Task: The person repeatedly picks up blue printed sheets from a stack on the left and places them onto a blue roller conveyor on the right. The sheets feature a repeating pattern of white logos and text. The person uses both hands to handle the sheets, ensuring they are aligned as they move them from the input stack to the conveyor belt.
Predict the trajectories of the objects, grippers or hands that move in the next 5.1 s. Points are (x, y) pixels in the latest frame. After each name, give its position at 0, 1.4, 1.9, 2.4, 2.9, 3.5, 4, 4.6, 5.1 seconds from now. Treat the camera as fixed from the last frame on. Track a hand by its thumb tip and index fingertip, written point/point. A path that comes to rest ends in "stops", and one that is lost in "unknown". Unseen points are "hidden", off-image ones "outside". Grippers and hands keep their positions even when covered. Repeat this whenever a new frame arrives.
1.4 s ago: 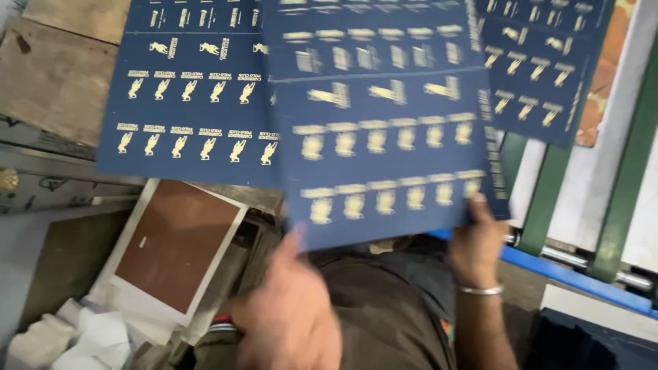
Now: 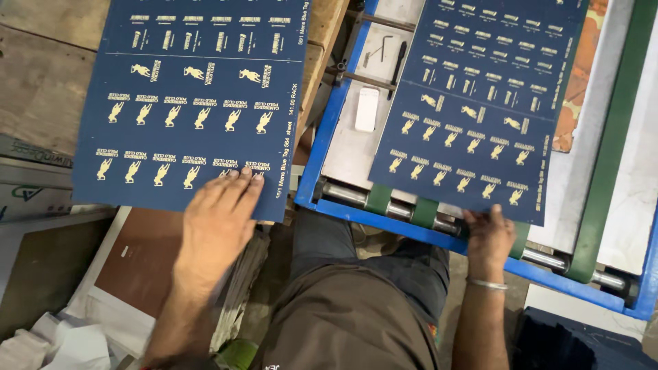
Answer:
blue printed sheet: (478, 98) (482, 17) hidden hidden hidden hidden hidden hidden hidden
blue printed sheet: (200, 77) (450, 154) (480, 123) (520, 62) (520, 62) (520, 62) (520, 62) hidden hidden
blue printed sheet: hidden (195, 67) (195, 67) (209, 64) (373, 100) (456, 150) (468, 121) (507, 48) (507, 48)
blue printed sheet: hidden hidden hidden hidden (191, 51) (191, 51) (191, 51) (227, 59) (381, 97)
left hand: (250, 216)/(257, 178) (251, 202)/(250, 165) (255, 203)/(255, 167) (236, 190)/(242, 161) (312, 209)/(290, 159) (248, 183)/(249, 151) (248, 185)/(251, 155) (267, 184)/(264, 159) (298, 197)/(270, 148)
right hand: (498, 206)/(494, 203) (495, 272)/(501, 263) (507, 221)/(511, 216) (430, 213)/(420, 200) (462, 200)/(466, 190) (500, 259)/(508, 249) (506, 223)/(510, 215) (421, 211)/(409, 195) (469, 199)/(474, 185)

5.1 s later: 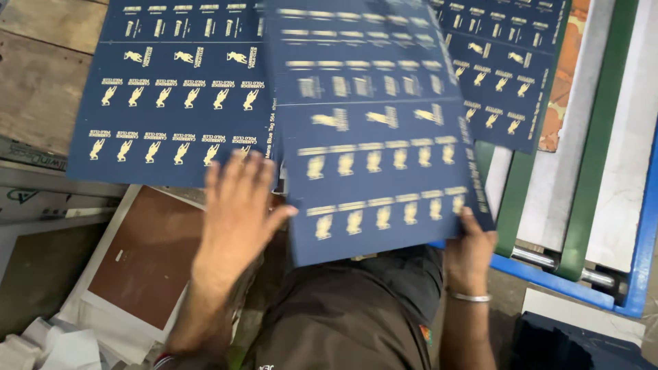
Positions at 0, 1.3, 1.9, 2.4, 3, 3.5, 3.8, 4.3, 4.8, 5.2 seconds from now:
blue printed sheet: (375, 111) (464, 109) (488, 57) (488, 57) (488, 57) hidden hidden hidden hidden hidden
blue printed sheet: (180, 67) (180, 67) (287, 84) (415, 117) (452, 155) (466, 107) (481, 62) stops
blue printed sheet: hidden hidden (190, 70) (190, 70) (190, 70) (190, 70) (205, 72) (373, 100) (439, 150) (448, 142)
left hand: (294, 210)/(267, 161) (240, 209)/(247, 172) (358, 253)/(352, 204) (262, 193)/(243, 149) (246, 199)/(248, 168) (245, 211)/(250, 171) (248, 197)/(258, 165) (290, 201)/(270, 155) (252, 194)/(252, 158) (245, 192)/(245, 162)
right hand: (463, 209)/(468, 195) (468, 219)/(465, 219) (384, 211)/(376, 201) (503, 223)/(507, 220) (500, 284)/(498, 278) (486, 223)/(479, 221) (416, 219)/(406, 206) (461, 209)/(474, 194) (491, 262)/(500, 255) (494, 257)/(506, 246)

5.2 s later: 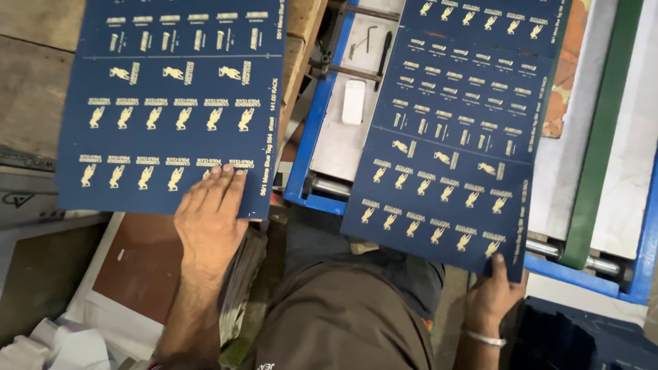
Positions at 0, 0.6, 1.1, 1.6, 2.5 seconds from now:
blue printed sheet: (449, 149) (470, 78) stops
blue printed sheet: (177, 80) (176, 78) (300, 97) (467, 127) (455, 114)
left hand: (241, 201)/(240, 170) (218, 203)/(225, 169) (342, 247)/(332, 196) (244, 198)/(238, 160) (242, 204)/(243, 168)
right hand: (497, 255)/(509, 244) (449, 219)/(439, 210) (404, 204)/(404, 185) (520, 227)/(529, 220) (485, 214)/(485, 209)

